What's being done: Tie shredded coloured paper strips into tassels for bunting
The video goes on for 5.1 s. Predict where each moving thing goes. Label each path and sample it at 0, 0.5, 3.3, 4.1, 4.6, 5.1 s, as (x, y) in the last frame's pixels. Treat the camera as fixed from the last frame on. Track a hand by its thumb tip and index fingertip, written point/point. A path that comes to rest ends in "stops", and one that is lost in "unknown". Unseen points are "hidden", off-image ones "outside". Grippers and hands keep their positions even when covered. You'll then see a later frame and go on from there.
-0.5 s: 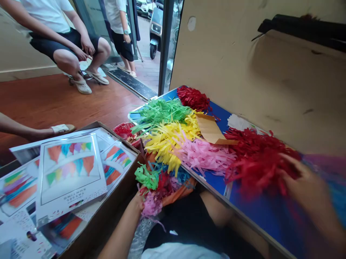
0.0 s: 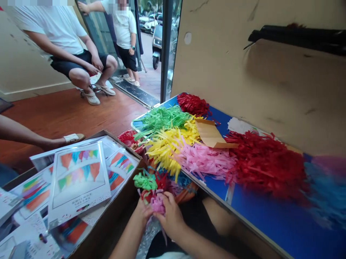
orange bag: (181, 194) (181, 194) (162, 193) (164, 197) (153, 192) (164, 196)
small bunch of pink paper strips: (158, 204) (214, 182) (193, 158) stops
small bunch of green paper strips: hidden (165, 179) (174, 142) stops
bunch of pink and blue paper strips: hidden hidden (158, 181) (163, 188) (176, 201) (240, 161)
right hand: (159, 214)/(157, 195) (212, 175)/(209, 167) (180, 194)/(174, 192) (170, 193)/(168, 193) (196, 202)/(197, 202) (260, 129)/(240, 132)

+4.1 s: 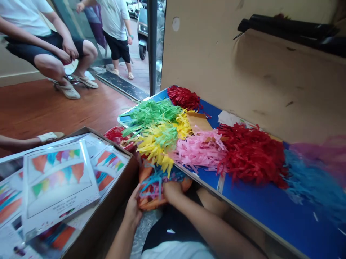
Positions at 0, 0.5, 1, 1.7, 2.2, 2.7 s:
orange bag: (157, 193) (146, 189) (157, 192) (142, 195) (144, 190) (137, 186)
bunch of pink and blue paper strips: (156, 184) (169, 196) (230, 153) (200, 130) stops
left hand: (142, 186)/(147, 182) (141, 188)/(147, 188) (142, 192)/(143, 191) (119, 197)/(126, 193) (123, 192)/(130, 189) (114, 184)/(118, 182)
right hand: (163, 189)/(161, 189) (189, 196)/(190, 195) (250, 121)/(231, 125) (155, 192)/(155, 187) unknown

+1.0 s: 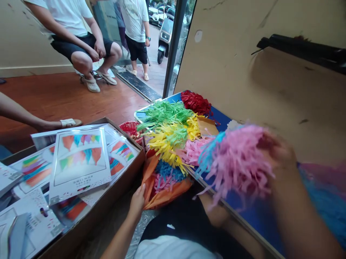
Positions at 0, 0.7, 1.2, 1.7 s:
orange bag: (161, 187) (147, 187) (150, 181) (146, 176)
bunch of pink and blue paper strips: (237, 160) (209, 134) stops
left hand: (148, 184)/(149, 184) (128, 183)/(133, 182) (133, 179)/(138, 178) (127, 170)/(129, 169)
right hand: (261, 130)/(242, 132) (159, 187)/(159, 182) unknown

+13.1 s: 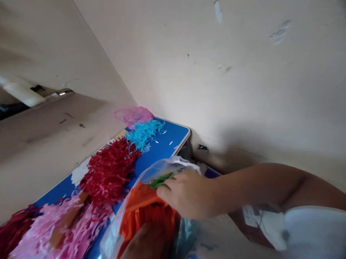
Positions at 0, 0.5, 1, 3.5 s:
stack of orange fringed paper: (149, 212) (169, 102) (169, 136) (154, 154)
clear plastic bag of coloured paper: (151, 209) (158, 203) (162, 200) hidden
right hand: (169, 203)/(164, 202) (190, 32)/(187, 33) (159, 116)/(153, 113) (146, 184)/(149, 185)

